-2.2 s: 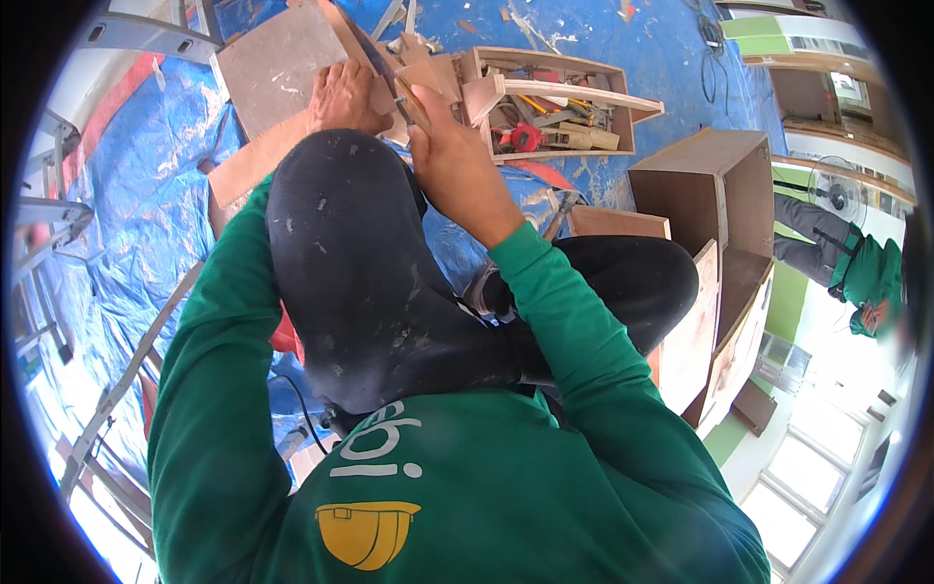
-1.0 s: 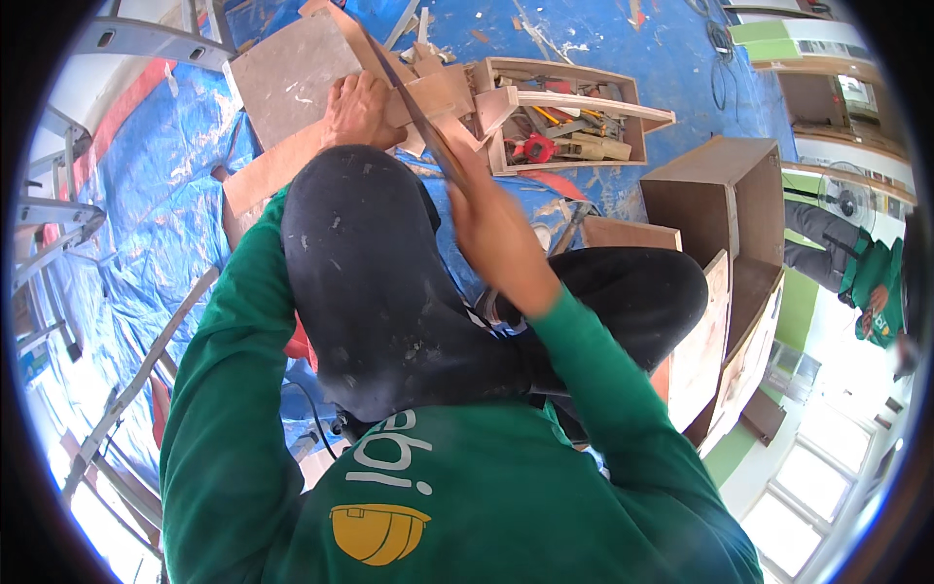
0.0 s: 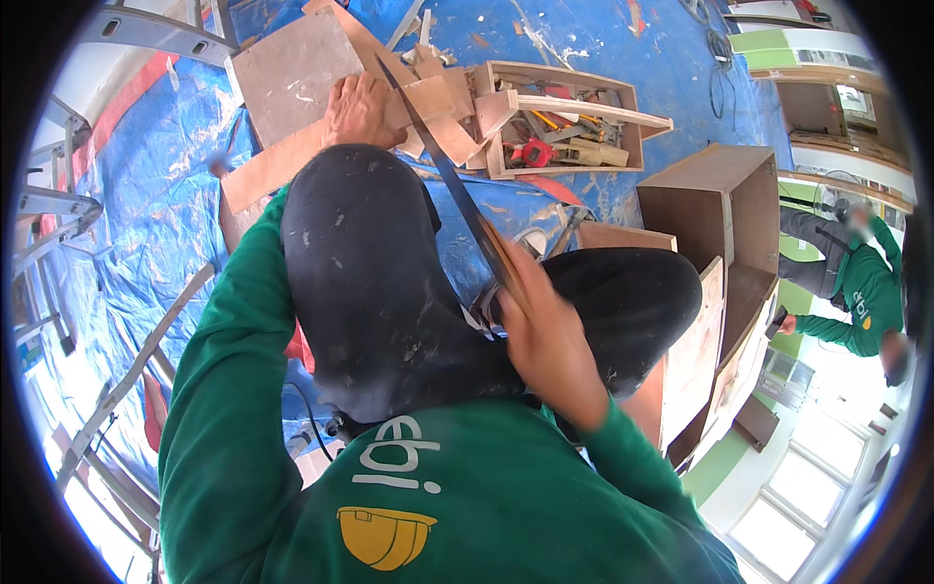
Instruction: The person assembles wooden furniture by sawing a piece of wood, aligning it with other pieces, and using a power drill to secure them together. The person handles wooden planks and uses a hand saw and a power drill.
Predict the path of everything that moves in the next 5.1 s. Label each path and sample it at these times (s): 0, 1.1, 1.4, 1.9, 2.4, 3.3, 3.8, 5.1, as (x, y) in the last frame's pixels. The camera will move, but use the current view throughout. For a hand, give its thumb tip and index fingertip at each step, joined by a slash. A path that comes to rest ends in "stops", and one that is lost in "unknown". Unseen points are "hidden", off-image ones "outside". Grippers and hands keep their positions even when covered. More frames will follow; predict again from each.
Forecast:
hand saw with wooden handle: (463, 200) (443, 166) (646, 160) (738, 191) (743, 267) (719, 363) stops
long plywood strip: (309, 143) (312, 141) (311, 128) (296, 141) (300, 142) (504, 27) (663, 73) (691, 57)
left hand: (394, 127)/(388, 87) (399, 128)/(393, 91) (397, 118)/(392, 78) (388, 130)/(377, 92) (378, 127)/(366, 92) outside outside (250, 255)/(236, 228)
right hand: (507, 300)/(516, 240) (478, 245)/(486, 195) (669, 283)/(694, 239) (736, 243)/(746, 228) (719, 314)/(746, 296) (725, 315)/(749, 292) (647, 48)/(643, 36) (702, 43)/(672, 44)

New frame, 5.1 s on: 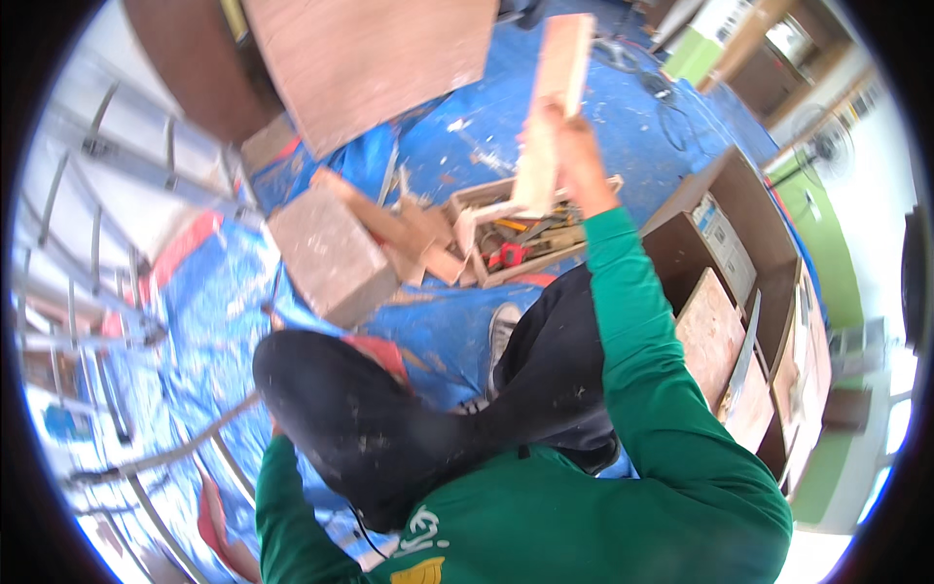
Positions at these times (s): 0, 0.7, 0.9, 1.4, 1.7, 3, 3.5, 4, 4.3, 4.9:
long plywood strip: (552, 117) (483, 95) (478, 96) (411, 151) (418, 193) (427, 194) (393, 147) (279, 224) (220, 272) (210, 278)
stack of plywood strips: hidden (293, 121) (312, 166) (373, 174) (401, 197) (408, 202) (376, 156) (272, 246) (220, 292) (214, 294)
left hand: (299, 381)/(286, 360) (261, 87)/(278, 84) (292, 126)/(309, 122) (351, 149)/(381, 140) (384, 164)/(409, 162) (413, 163)/(392, 164) (380, 136)/(353, 143) (244, 264)/(234, 243) (201, 303)/(203, 293) (178, 303)/(189, 300)
right hand: (548, 101)/(538, 117) (494, 86)/(477, 98) (479, 89)/(467, 110) (409, 175)/(434, 171) (395, 219)/(411, 203) (429, 205)/(418, 204) (405, 195)/(405, 159) (322, 223)/(296, 213) (268, 257)/(242, 243) (235, 268)/(216, 262)

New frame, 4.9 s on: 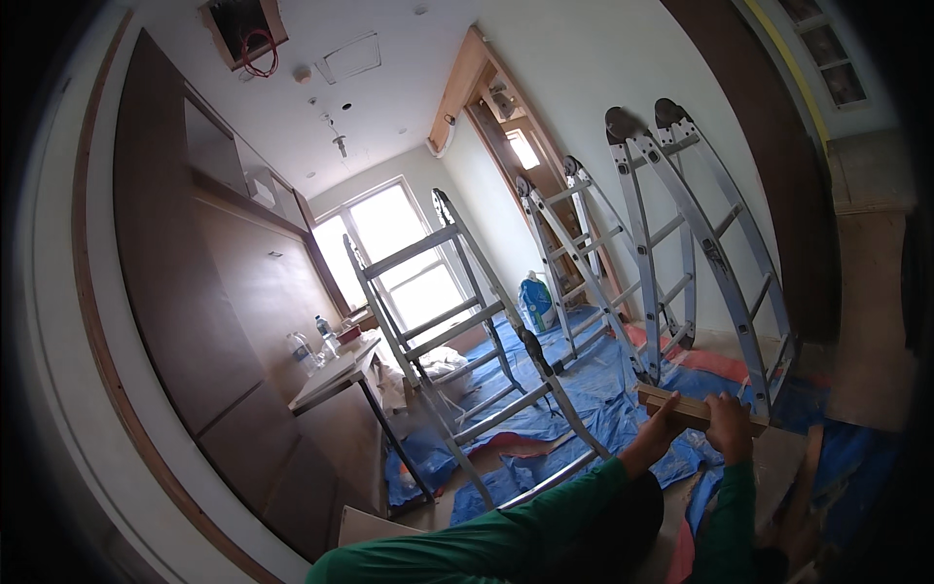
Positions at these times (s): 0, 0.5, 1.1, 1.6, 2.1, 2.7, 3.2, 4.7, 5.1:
long plywood strip: (700, 409) (694, 409) (684, 407) (701, 420) (703, 435) (731, 445) (773, 469) (747, 525) (711, 563)
stack of plywood strips: (692, 418) (685, 418) (675, 414) (693, 427) (694, 441) (721, 449) (761, 479) (735, 533) (694, 572)
left hand: (674, 395)/(680, 401) (665, 397)/(670, 401) (664, 394)/(667, 401) (676, 402)/(683, 403) (689, 409)/(691, 407) (715, 410)/(723, 405) (743, 428)/(748, 449) (702, 514)/(719, 516) (672, 537)/(676, 559)
right hand: (714, 423)/(712, 407) (700, 425)/(702, 409) (691, 431)/(702, 410) (693, 427)/(697, 416) (697, 434)/(699, 420) (714, 462)/(729, 437) (762, 511)/(790, 485) (760, 551)/(765, 541) outside

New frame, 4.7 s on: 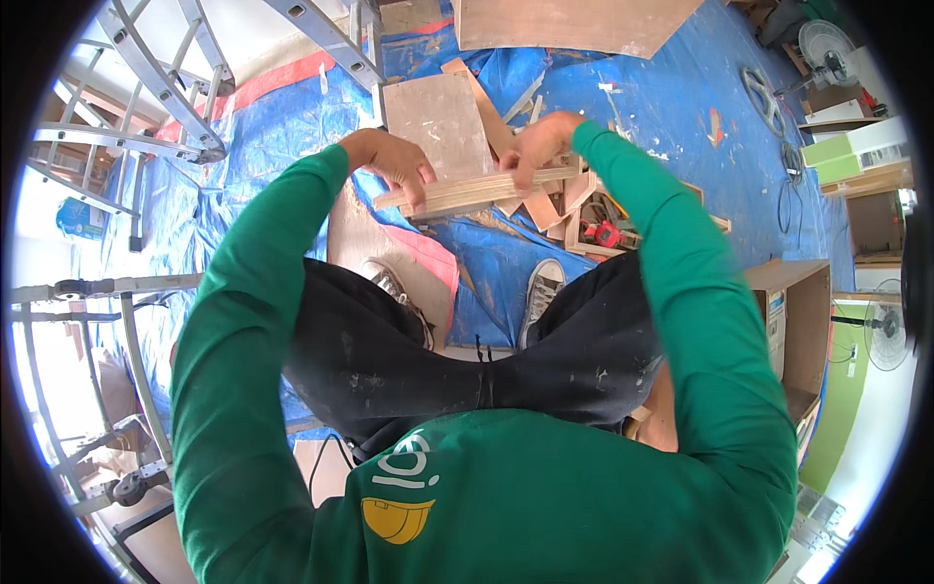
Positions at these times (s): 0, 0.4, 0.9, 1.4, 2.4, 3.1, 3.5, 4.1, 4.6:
long plywood strip: (476, 184) (490, 246) (480, 240) (494, 119) (465, 81) (489, 73) (492, 75) (492, 81) (496, 84)
stack of plywood strips: (471, 200) (482, 266) (469, 258) (478, 135) (448, 94) (474, 91) (477, 93) (480, 99) (483, 103)
left hand: (413, 214)/(428, 198) (420, 266)/(441, 269) (404, 258)/(420, 256) (413, 67)/(371, 54) (422, 33)/(448, 39) (466, 27)/(454, 37) (471, 25)/(456, 34) (466, 25)/(456, 36) (476, 33)/(464, 33)
right hand: (526, 197)/(510, 184) (543, 259)/(530, 268) (528, 253)/(517, 261) (534, 156)/(521, 169) (489, 120)/(475, 121) (507, 135)/(482, 125) (512, 143)/(485, 127) (514, 151)/(491, 135) (515, 153)/(498, 134)

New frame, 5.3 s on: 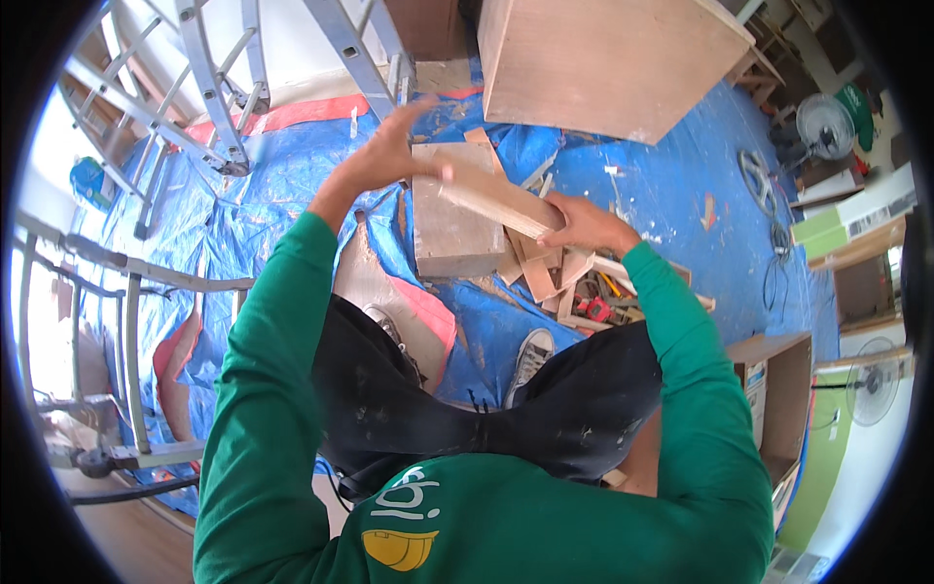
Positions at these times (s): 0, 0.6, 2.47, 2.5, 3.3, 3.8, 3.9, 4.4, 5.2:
long plywood strip: (499, 196) (473, 228) (490, 226) (490, 226) (476, 225) stops
stack of plywood strips: (492, 210) (471, 245) (493, 242) (493, 241) (471, 244) stops
left hand: (447, 175)/(438, 110) (429, 249)/(437, 215) (477, 247)/(492, 202) (476, 247)/(492, 201) (455, 187)/(461, 160) (424, 195)/(428, 173) (425, 194)/(427, 173) (422, 201)/(426, 178) (405, 217)/(407, 191)
right hand: (541, 242)/(539, 209) (504, 248)/(496, 213) (582, 237)/(616, 187) (582, 237)/(616, 187) (614, 240)/(643, 195) (597, 267)/(611, 223) (598, 269)/(611, 224) (598, 269)/(611, 226) (567, 429)/(584, 418)

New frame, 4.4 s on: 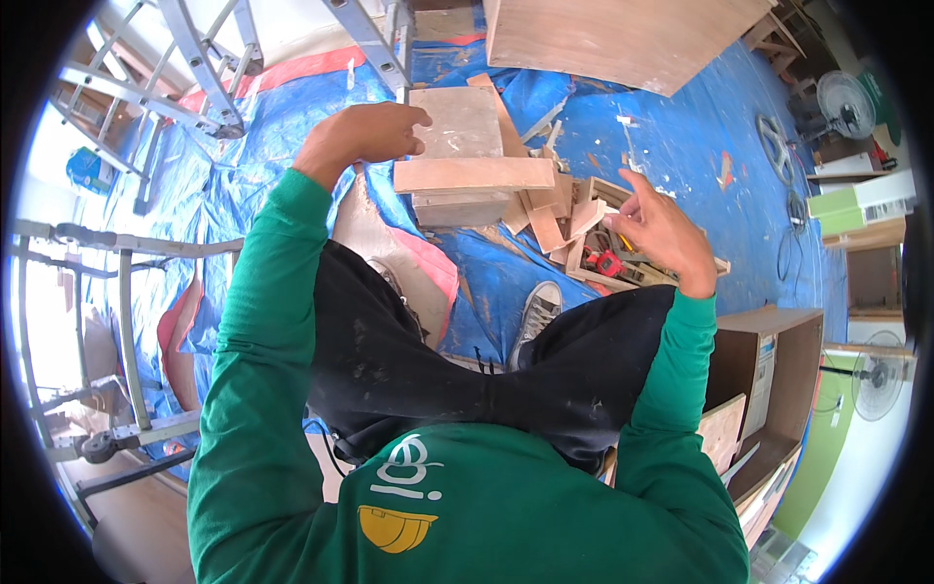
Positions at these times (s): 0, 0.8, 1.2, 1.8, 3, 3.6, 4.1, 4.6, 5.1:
orange power drill: hidden (605, 406) (572, 392) (586, 376) hidden (557, 385) (563, 385) (568, 381) hidden
left hand: (416, 146)/(421, 122) (398, 164)/(402, 137) (425, 164)/(431, 140) (454, 155)/(466, 133) (341, 415)/(340, 410) (340, 421)/(332, 430) (334, 434)/(334, 413) (385, 405)/(392, 379) (384, 381)/(396, 359)
right hand: (608, 218)/(623, 173) (574, 389)/(592, 377) (579, 409)/(595, 393) (579, 395)/(597, 383) (571, 400)/(584, 393) (546, 397)/(564, 397) (540, 395)/(563, 394) (536, 393)/(560, 392) (531, 395)/(555, 394)

